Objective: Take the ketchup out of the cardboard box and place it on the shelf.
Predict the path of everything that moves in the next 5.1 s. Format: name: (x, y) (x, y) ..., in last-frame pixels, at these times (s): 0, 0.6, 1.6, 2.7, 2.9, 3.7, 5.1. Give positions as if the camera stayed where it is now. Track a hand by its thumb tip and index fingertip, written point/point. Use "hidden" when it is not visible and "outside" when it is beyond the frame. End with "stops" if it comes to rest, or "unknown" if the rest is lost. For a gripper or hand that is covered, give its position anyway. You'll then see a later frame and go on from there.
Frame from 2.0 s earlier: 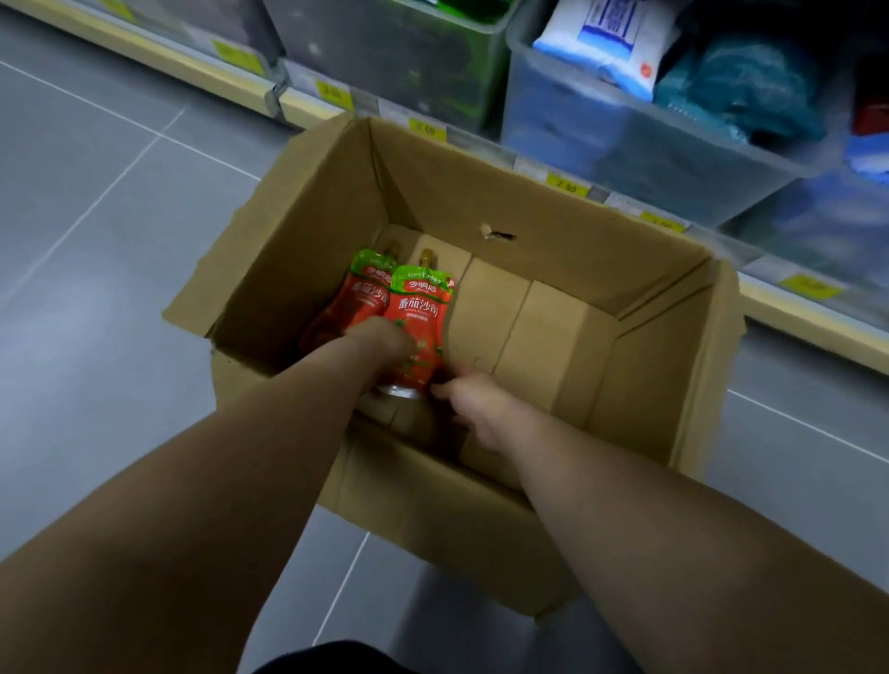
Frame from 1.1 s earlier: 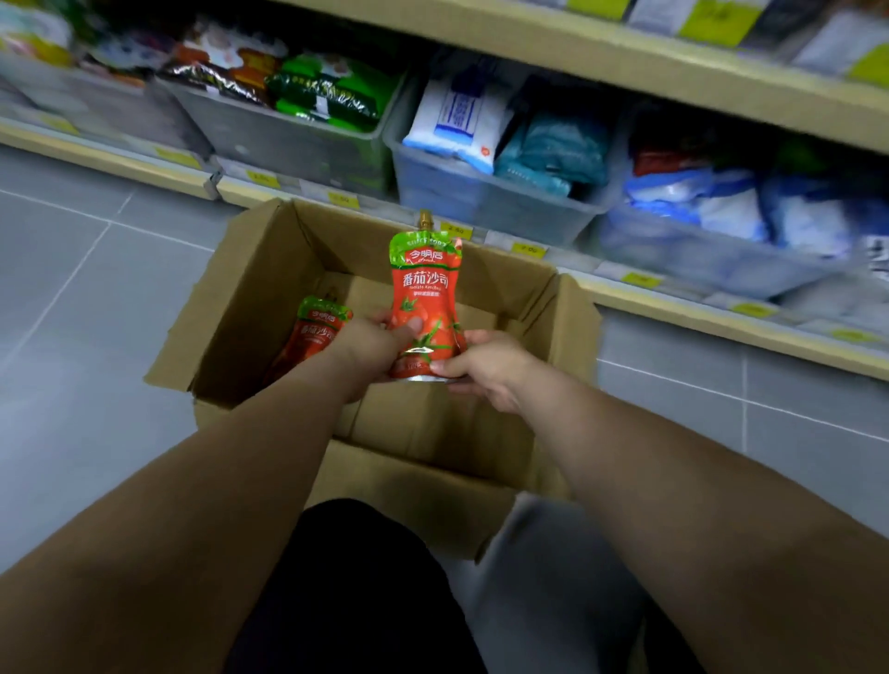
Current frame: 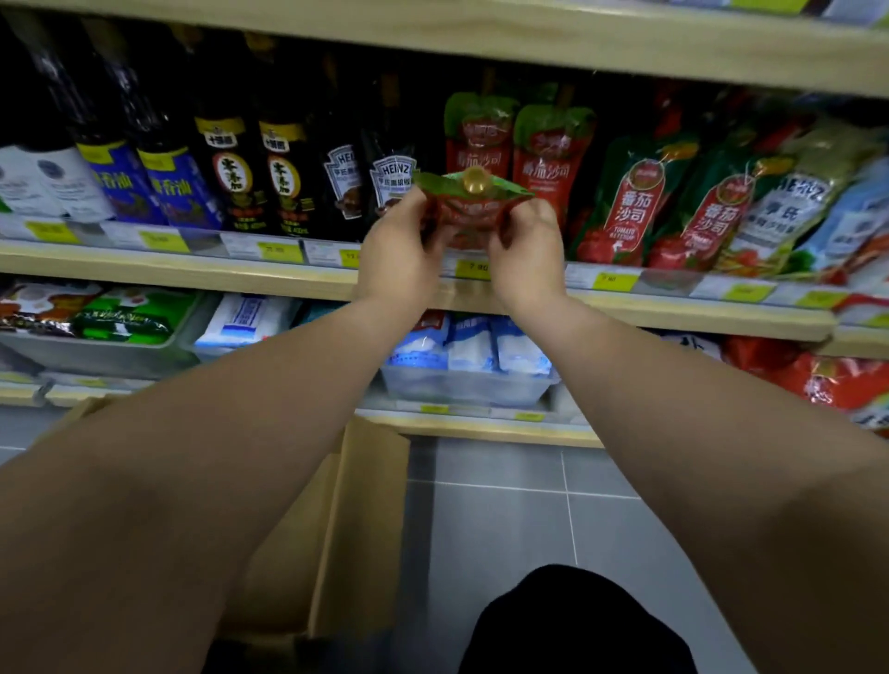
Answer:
red ketchup pouch with green top: (474, 211) (493, 180) (482, 181) stops
red ketchup pouch with green top: (155, 510) (155, 510) (155, 510) (163, 517) (171, 527) (216, 476) (582, 198)
left hand: (450, 223)/(444, 208) (461, 221)/(443, 196) (317, 371)/(308, 343) (138, 565)/(132, 566) (156, 548)/(146, 553) (197, 502)/(185, 495) (556, 212)/(531, 191)
right hand: (496, 237)/(498, 212) (485, 227)/(502, 228) (360, 366)/(370, 352) (125, 588)/(136, 577) (142, 572)/(159, 570) (190, 538)/(226, 501) (572, 227)/(582, 209)

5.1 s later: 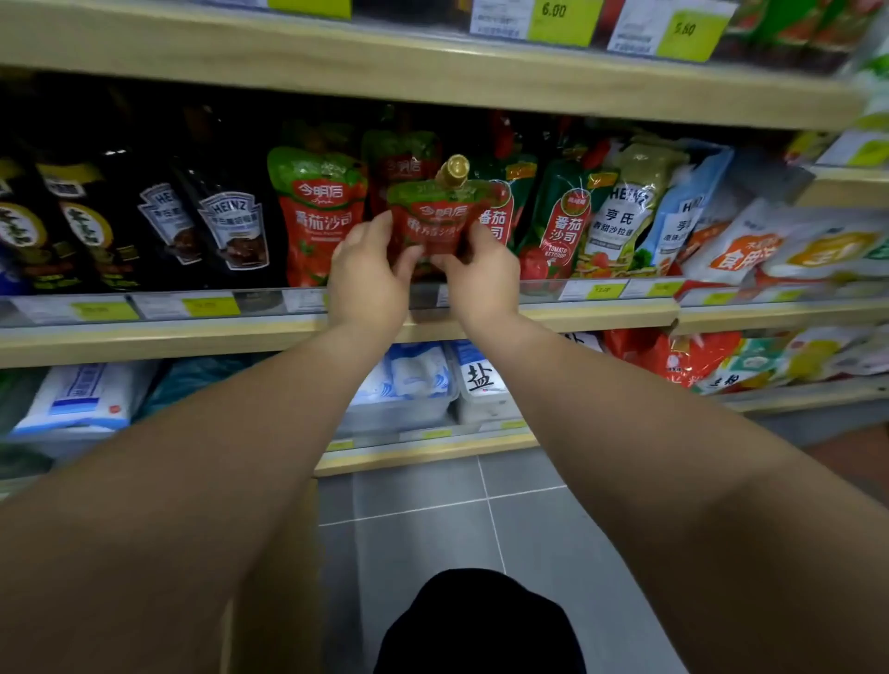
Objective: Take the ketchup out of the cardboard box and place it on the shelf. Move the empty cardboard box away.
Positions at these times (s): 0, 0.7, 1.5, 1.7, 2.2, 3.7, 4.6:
red ketchup pouch with green top: (442, 225) (438, 214) (429, 213) (429, 213) (429, 213) hidden hidden
open brown cardboard box: (278, 598) (278, 598) (278, 598) (278, 598) (278, 598) outside hidden
left hand: (416, 242)/(391, 221) (417, 246)/(391, 233) (390, 284)/(382, 248) (324, 338)/(312, 309) (109, 539)/(72, 519) unknown
right hand: (436, 255)/(445, 235) (438, 248)/(450, 252) (434, 277)/(445, 258) (383, 342)/(387, 325) (205, 478)/(209, 441) outside unknown

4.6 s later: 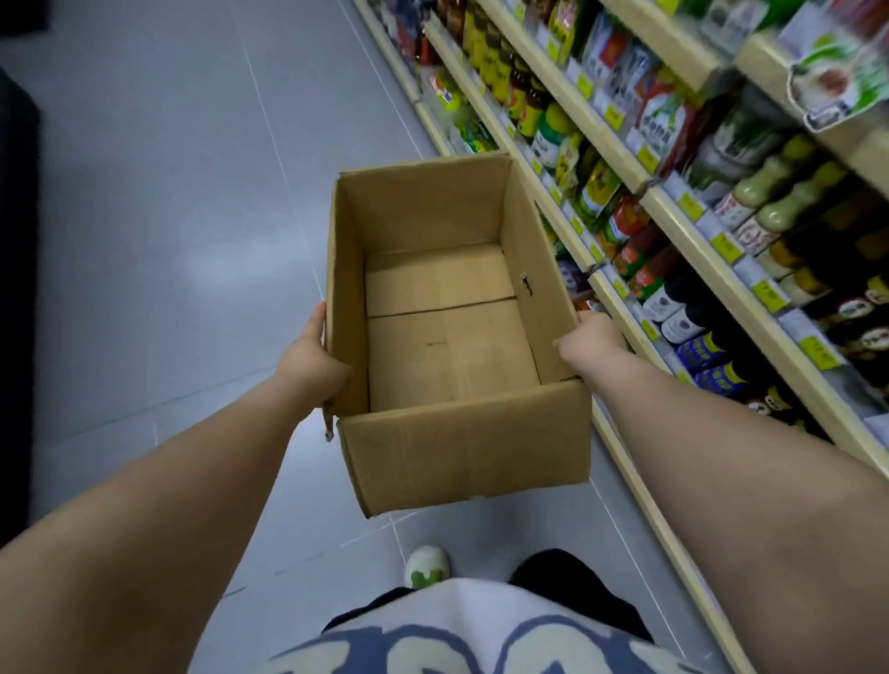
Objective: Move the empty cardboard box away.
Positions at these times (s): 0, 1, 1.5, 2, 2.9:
open brown cardboard box: (451, 333) (388, 134) (364, 84) (373, 76) (386, 138)
left hand: (343, 371)/(317, 300) (303, 124)/(283, 99) (296, 67)/(275, 52) (314, 51)/(303, 52) (348, 137)/(340, 136)
right hand: (563, 341)/(567, 317) (468, 83)/(462, 70) (429, 42)/(429, 35) (424, 37)/(431, 38) (422, 118)/(428, 117)

